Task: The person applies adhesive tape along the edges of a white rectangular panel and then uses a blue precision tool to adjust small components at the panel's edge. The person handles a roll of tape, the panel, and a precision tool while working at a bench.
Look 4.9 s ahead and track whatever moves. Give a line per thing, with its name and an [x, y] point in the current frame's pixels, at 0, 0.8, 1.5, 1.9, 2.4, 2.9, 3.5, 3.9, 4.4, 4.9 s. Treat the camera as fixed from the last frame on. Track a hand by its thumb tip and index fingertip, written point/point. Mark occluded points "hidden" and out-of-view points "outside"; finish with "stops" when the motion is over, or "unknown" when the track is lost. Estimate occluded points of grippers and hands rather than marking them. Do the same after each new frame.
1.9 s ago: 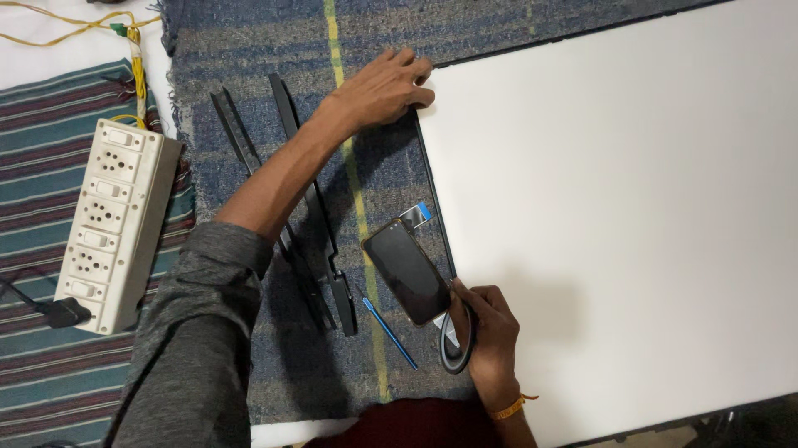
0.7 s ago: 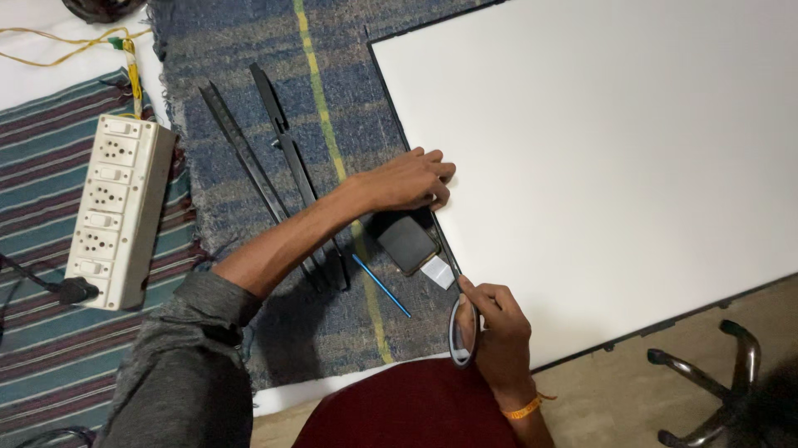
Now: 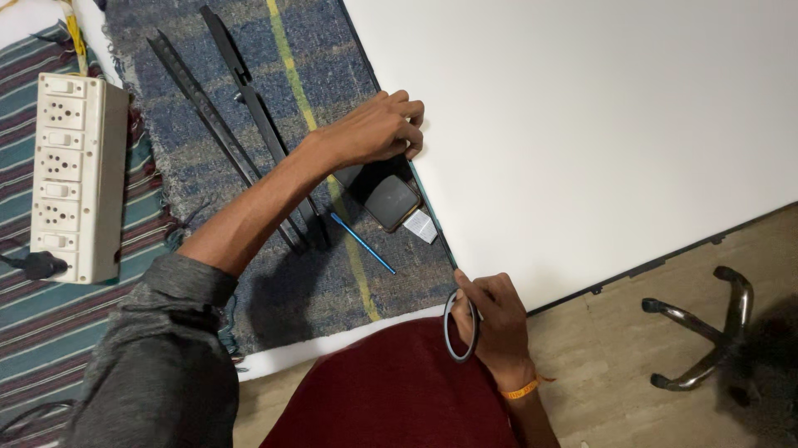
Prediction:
roll of thin black tape: [460, 326] [461, 326] [464, 325] [464, 326] [466, 326] [464, 324] [461, 323] [466, 329] [482, 381] [488, 383]
left hand: [410, 154]/[406, 156] [408, 154]/[405, 154] [410, 152]/[404, 156] [411, 151]/[405, 155] [412, 153]/[405, 155] [447, 206]/[430, 205] [453, 264]/[444, 258] [457, 264]/[444, 262] stops
right hand: [460, 293]/[455, 268] [460, 291]/[454, 269] [462, 292]/[455, 269] [462, 293]/[454, 269] [458, 296]/[453, 271] [461, 294]/[452, 268] [455, 293]/[448, 269] [458, 304]/[454, 278] [486, 350]/[483, 328] [487, 356]/[479, 335]

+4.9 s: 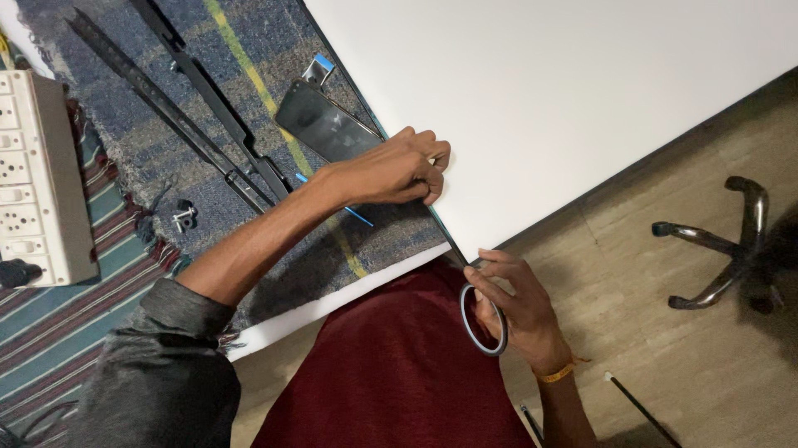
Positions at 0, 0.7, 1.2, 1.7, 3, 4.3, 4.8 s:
roll of thin black tape: [483, 320] [486, 322] [490, 322] [489, 323] [502, 298] [492, 303] [500, 296]
left hand: [434, 199]/[422, 205] [431, 195]/[419, 202] [429, 195]/[417, 202] [441, 207]/[428, 206] [479, 240]/[484, 236] [462, 257]/[472, 253] [461, 254]/[455, 238]
right hand: [480, 294]/[465, 273] [474, 297]/[461, 275] [479, 294]/[464, 276] [476, 294]/[461, 276] [485, 273]/[482, 256] [463, 214]/[443, 215] [454, 204]/[438, 214]

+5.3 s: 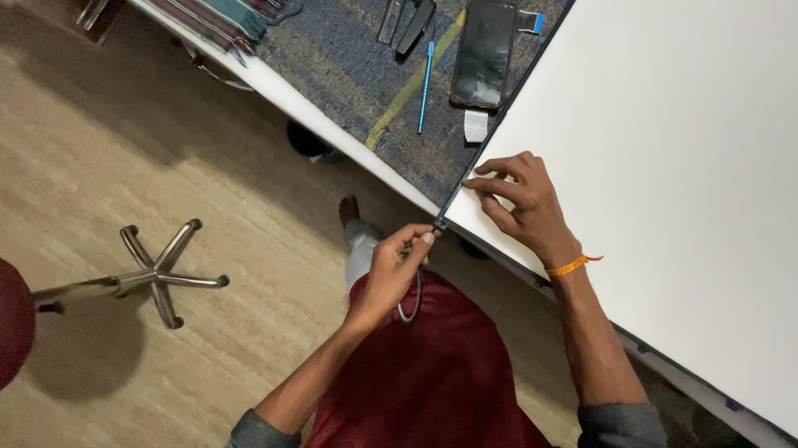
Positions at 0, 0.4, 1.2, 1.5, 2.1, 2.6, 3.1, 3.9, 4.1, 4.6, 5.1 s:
roll of thin black tape: [409, 292] [415, 295] [424, 292] [421, 293] [419, 296] [420, 291] [423, 285] [429, 279] [410, 282] [304, 181] [339, 82]
blue-handled precision knife: [425, 87] [425, 87] [424, 89] [428, 93] [490, 256] [482, 272] [464, 272] [498, 299] [502, 303] [435, 241] [409, 119]
left hand: [430, 238]/[438, 232] [433, 241]/[442, 244] [434, 241]/[434, 244] [429, 245]/[425, 244] [427, 252]/[425, 255] [431, 254]/[426, 262] [427, 258]/[428, 259] [428, 257]/[427, 262] [412, 254]/[410, 253] [326, 168]/[297, 145] [331, 51]/[330, 42]
right hand: [481, 197]/[468, 187] [463, 226]/[449, 215] [424, 67]/[431, 49] [428, 51]/[447, 20] [486, 246]/[488, 217] [474, 264]/[476, 243] [456, 263]/[456, 245] [465, 276]/[464, 260] [478, 282]/[481, 272] [438, 217]/[433, 207] [420, 86]/[421, 82]

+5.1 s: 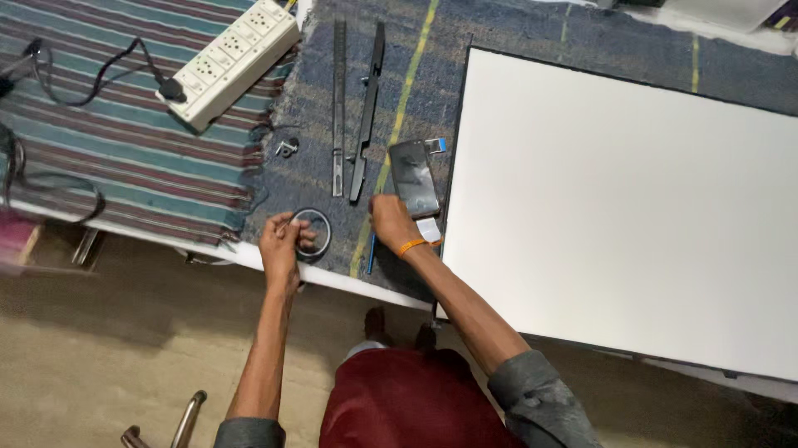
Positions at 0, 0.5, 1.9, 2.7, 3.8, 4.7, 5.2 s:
blue-handled precision knife: [373, 239] [483, 283] [459, 371] [531, 397] [499, 386] [496, 378] [497, 388]
left hand: [296, 213]/[293, 206] [355, 258]/[356, 247] [431, 336]/[430, 301] [431, 333]/[437, 328] [433, 337]/[439, 329] stops
right hand: [371, 210]/[371, 207] [505, 267]/[497, 250] [438, 341]/[431, 336] [502, 378]/[494, 360] [450, 354]/[457, 351] [451, 352]/[456, 346] [450, 357]/[455, 354]

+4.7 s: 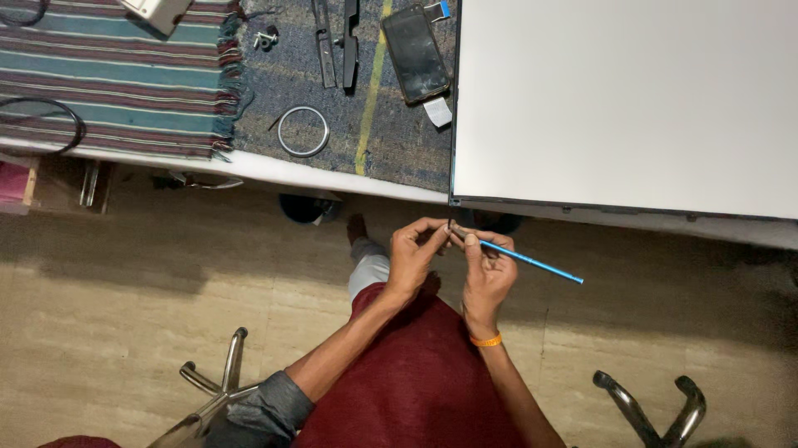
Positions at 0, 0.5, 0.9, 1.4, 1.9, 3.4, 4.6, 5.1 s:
blue-handled precision knife: [522, 259] [524, 268] [524, 268] [517, 272] [517, 279] [516, 284] [510, 287] [508, 291]
right hand: [471, 239]/[476, 233] [470, 243]/[475, 239] [470, 243]/[479, 239] [465, 245]/[472, 241] [467, 247]/[476, 246] [469, 251]/[479, 253] stops

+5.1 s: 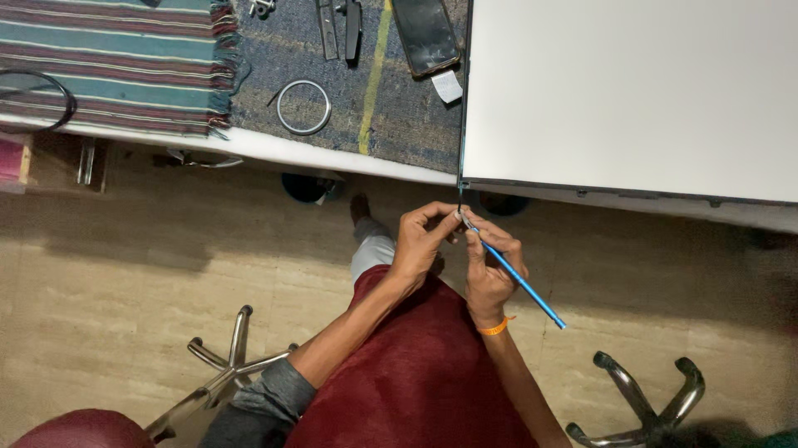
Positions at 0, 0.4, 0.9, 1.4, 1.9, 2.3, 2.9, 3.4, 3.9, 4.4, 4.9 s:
blue-handled precision knife: [516, 276] [526, 268] [495, 281] [494, 276] [497, 281] [522, 282] [506, 284] stops
right hand: [470, 235]/[481, 239] [480, 237]/[491, 238] [484, 240]/[484, 230] [477, 249]/[479, 227] [493, 247]/[482, 224] [484, 240]/[491, 227] [464, 236]/[473, 223] stops

